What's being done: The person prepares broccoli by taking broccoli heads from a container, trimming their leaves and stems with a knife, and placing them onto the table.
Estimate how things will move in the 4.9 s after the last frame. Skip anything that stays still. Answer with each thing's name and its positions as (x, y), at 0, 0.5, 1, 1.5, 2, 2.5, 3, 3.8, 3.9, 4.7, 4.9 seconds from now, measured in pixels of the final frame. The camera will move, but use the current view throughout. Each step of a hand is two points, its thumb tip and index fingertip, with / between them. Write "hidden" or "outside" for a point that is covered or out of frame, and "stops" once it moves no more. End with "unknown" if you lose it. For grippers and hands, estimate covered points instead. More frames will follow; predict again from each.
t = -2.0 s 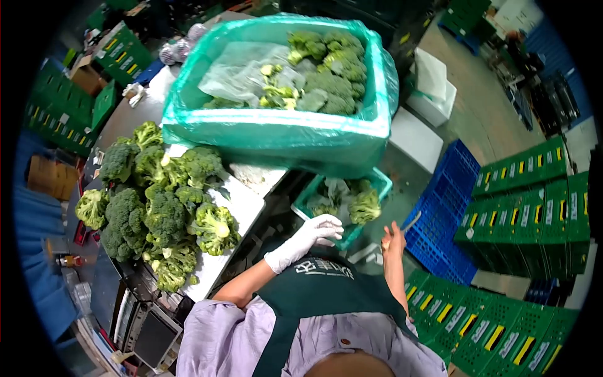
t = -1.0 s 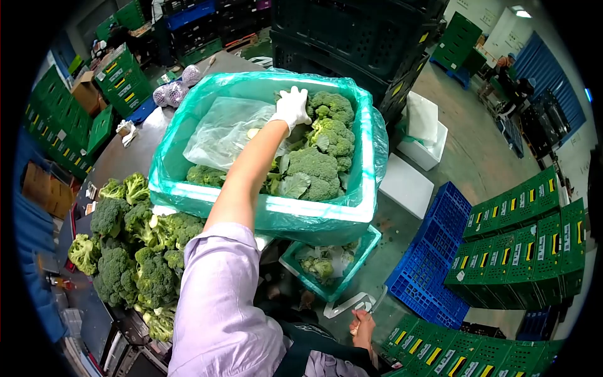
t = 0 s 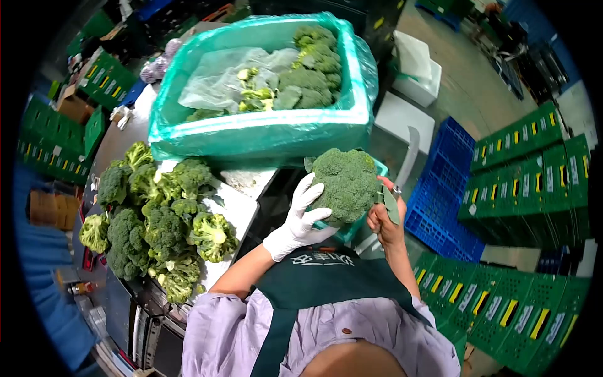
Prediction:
curved knife: (406, 165) (413, 194) (344, 225) (342, 208) (355, 222) (345, 214) (378, 240) (343, 209) (343, 210) (339, 215) (337, 212)
broccoli head with a long leaf: (344, 186) (353, 199) (339, 199) (320, 204) (321, 215) (308, 203) (288, 196) (301, 199) (302, 200) (306, 204) (306, 204)
left hand: (337, 221)/(330, 210) (353, 243)/(333, 202) (328, 209)/(328, 189) (304, 203)/(315, 190) (302, 212)/(311, 208) (295, 203)/(305, 188) (267, 200)/(277, 187) (287, 189)/(296, 185) (287, 190)/(295, 186) (299, 197)/(293, 185) (298, 197)/(293, 190)
right hand: (374, 202)/(378, 179) (369, 214)/(376, 202) (331, 231)/(336, 213) (359, 227)/(364, 226) (357, 232)/(362, 234) (358, 223)/(366, 230) (372, 244)/(378, 243) (363, 216)/(368, 221) (363, 217)/(369, 222) (360, 223)/(364, 227) (364, 217)/(366, 222)

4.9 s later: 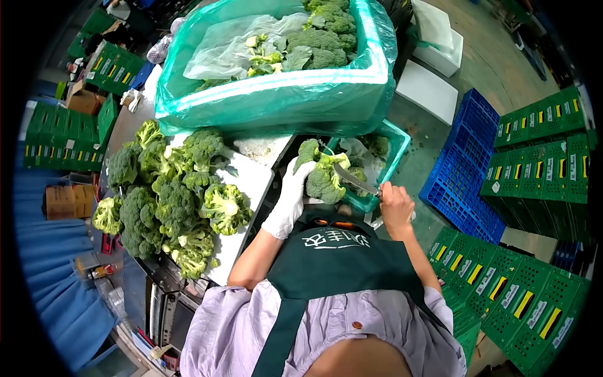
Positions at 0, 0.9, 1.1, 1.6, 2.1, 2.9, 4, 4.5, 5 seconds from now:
curved knife: (356, 181) (381, 164) (372, 145) (390, 146) (381, 133) (360, 127) (340, 149) (359, 157) (363, 156)
broccoli head with a long leaf: (321, 172) (323, 173) (334, 175) (340, 177) (356, 172) (316, 182) (125, 116) hidden hidden
left hand: (312, 164)/(308, 156) (308, 181)/(306, 147) (337, 208)/(317, 152) (319, 209)/(304, 147) (325, 191)/(322, 154) (321, 207)/(295, 152) (132, 112)/(110, 103) (158, 108)/(152, 114) (332, 54)/(319, 30)
right hand: (385, 187)/(386, 192) (365, 190)/(371, 188) (357, 173)/(357, 170) (363, 179)/(364, 166) (378, 174)/(359, 171) (343, 169)/(344, 145) (335, 180)/(337, 173) (346, 185)/(348, 178) (348, 183)/(351, 179)

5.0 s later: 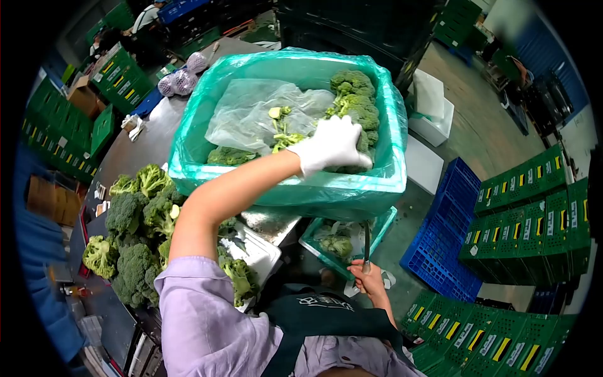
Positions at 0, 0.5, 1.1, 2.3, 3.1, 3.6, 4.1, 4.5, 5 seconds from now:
curved knife: (367, 245) (390, 253) (392, 235) (369, 276) (367, 266) (361, 255) (414, 234) (371, 284) (375, 271)
large broccoli head: (341, 153) (330, 142) (306, 189) (348, 257) (337, 255) (343, 258) (339, 263) (318, 243) (334, 247)
left hand: (366, 162)/(354, 129) (336, 150)/(335, 112) (250, 214)/(296, 182) (346, 269)/(330, 247) (324, 252)/(341, 250) (330, 260)/(345, 258) (331, 264)/(347, 258) (296, 253)/(306, 234) (332, 267)/(319, 224)
right hand: (352, 268)/(353, 263) (373, 274)/(375, 269) (373, 260)/(379, 251) (362, 282)/(366, 284) (375, 282)/(380, 281) (356, 276)/(361, 276) (407, 257)/(417, 244) (375, 295)/(380, 287) (380, 286)/(385, 283)

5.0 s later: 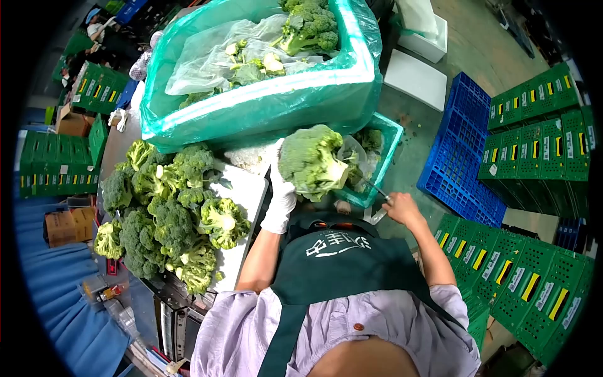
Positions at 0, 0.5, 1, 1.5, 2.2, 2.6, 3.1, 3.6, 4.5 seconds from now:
curved knife: (375, 188) (363, 173) (296, 196) (209, 264) (199, 238) (181, 237) (159, 242) (181, 255) (230, 167)
large broccoli head: (313, 162) (307, 163) (215, 215) (172, 301) (143, 294) (157, 282) (177, 269) (166, 275) (205, 229)
left hand: (301, 179)/(287, 138) (289, 168)/(305, 164) (226, 234)/(187, 220) (185, 310)/(156, 310) (158, 312)/(142, 306) (165, 299)/(164, 296) (167, 289)/(172, 267) (176, 294)/(157, 281) (225, 251)/(182, 269)
right hand: (383, 205)/(389, 201) (374, 196)/(382, 191) (321, 194)/(324, 187) (219, 247)/(217, 244) (210, 247)/(212, 238) (199, 262)/(201, 254) (180, 269)/(179, 261) (202, 258)/(188, 253) (244, 217)/(228, 200)

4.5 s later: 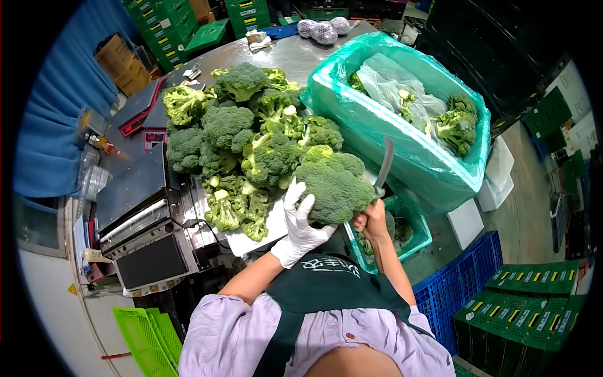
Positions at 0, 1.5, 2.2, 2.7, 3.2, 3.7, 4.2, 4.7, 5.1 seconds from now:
curved knife: (385, 167) (400, 244) (402, 247) (408, 252) (410, 256) (444, 248) (459, 244) (441, 236) (414, 247)
large broccoli head: (333, 186) (368, 220) (368, 230) (375, 230) (388, 233) (388, 237) (400, 243) (391, 227) (379, 223)
left hand: (335, 216)/(312, 194) (361, 242)/(356, 194) (351, 218)/(366, 207) (362, 227)/(371, 207) (384, 233)/(389, 211) (387, 246)/(390, 212) (394, 258)/(402, 214) (382, 246)/(385, 198) (371, 239)/(373, 196)
right hand: (360, 205)/(355, 184) (412, 248)/(414, 242) (426, 254)/(425, 242) (432, 259)/(433, 251) (432, 259)/(433, 254) (433, 266)/(434, 265) (444, 252)/(433, 253) (427, 250)/(429, 249) (414, 251)/(417, 244)

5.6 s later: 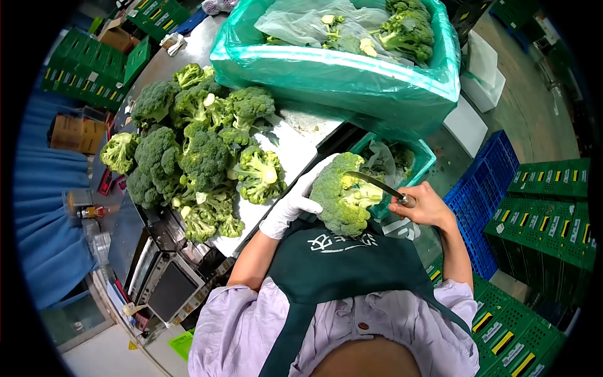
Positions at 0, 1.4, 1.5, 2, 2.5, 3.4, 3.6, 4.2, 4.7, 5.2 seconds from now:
curved knife: (380, 186) (406, 173) (399, 174) (358, 171) (343, 173) (384, 180) (397, 187) (421, 186) (469, 144) (449, 173)
large broccoli head: (345, 193) (336, 182) (325, 179) (119, 151) (134, 116) (132, 127) stops
long-stemmed broccoli head: (406, 35) (406, 35) (406, 35) (406, 35) (406, 35) (406, 35) (415, 40) (390, 19) (381, 123) (389, 172)
left hand: (324, 212)/(338, 158) (324, 212)/(328, 163) (312, 212)/(317, 163) (128, 182)/(80, 167) (128, 137)/(113, 119) (348, 27)/(350, 8) (420, 36)/(431, 13) (395, 20)/outside (375, 149)/(362, 110) (401, 201)/(382, 144)
right hand: (391, 208)/(397, 207) (404, 199)/(411, 201) (398, 199)/(405, 201) (366, 196)/(373, 194) (352, 198)/(360, 196) (386, 201)/(397, 203) (398, 208)/(407, 212) (419, 207)/(423, 209) (428, 176)/(441, 150) (418, 196)/(430, 192)

